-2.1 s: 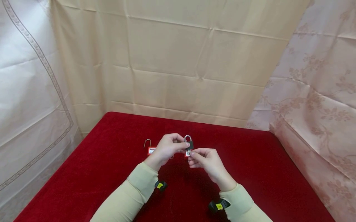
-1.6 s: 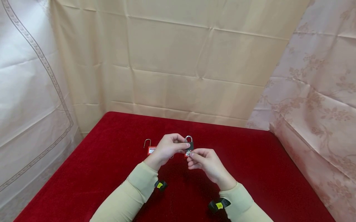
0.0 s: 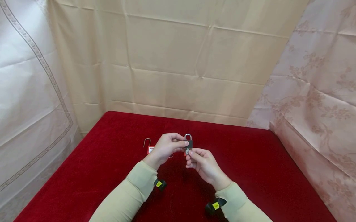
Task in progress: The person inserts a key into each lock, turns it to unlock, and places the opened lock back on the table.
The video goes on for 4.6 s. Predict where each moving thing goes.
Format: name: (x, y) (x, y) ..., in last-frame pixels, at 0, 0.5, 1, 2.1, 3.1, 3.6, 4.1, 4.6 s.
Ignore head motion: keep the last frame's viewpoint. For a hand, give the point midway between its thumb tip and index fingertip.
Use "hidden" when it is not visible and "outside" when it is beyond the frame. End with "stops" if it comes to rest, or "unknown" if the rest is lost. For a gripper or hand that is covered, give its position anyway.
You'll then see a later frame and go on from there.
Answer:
black padlock: (189, 143) (189, 143) (189, 143) (188, 142) (189, 141) (191, 144) (193, 148) (196, 152)
small silver key: (189, 151) (188, 151) (189, 151) (188, 150) (188, 150) (190, 153) (193, 156) (195, 161)
left hand: (188, 142) (188, 143) (188, 142) (187, 142) (188, 143) (190, 145) (193, 148) (195, 152)
right hand: (188, 153) (188, 154) (189, 153) (189, 151) (211, 135) (214, 134) (211, 136) (204, 141)

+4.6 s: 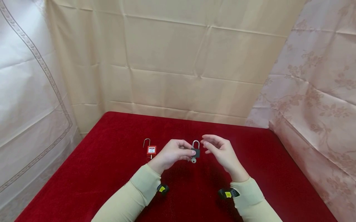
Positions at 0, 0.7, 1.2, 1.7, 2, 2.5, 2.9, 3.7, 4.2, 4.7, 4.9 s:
black padlock: (196, 152) (197, 157) (198, 157) (197, 157) (197, 156) (198, 157) (198, 158) (199, 161) stops
small silver key: (194, 160) (195, 165) (194, 165) (194, 165) (194, 164) (195, 165) (195, 166) (195, 169) stops
left hand: (195, 152) (197, 156) (197, 157) (197, 156) (196, 155) (197, 157) (198, 157) (199, 160) stops
right hand: (204, 140) (201, 146) (200, 148) (200, 148) (201, 146) (202, 148) (202, 148) (201, 149) (200, 148) stops

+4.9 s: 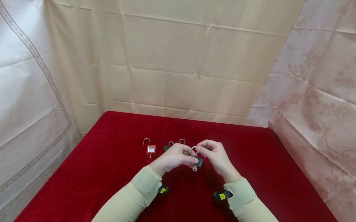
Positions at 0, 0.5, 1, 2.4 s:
black padlock: (198, 161) (195, 155) (190, 146) hidden
small silver key: (195, 168) (193, 162) (189, 155) hidden
left hand: (198, 160) (195, 154) (190, 147) unknown
right hand: (197, 147) (199, 143) (204, 141) unknown

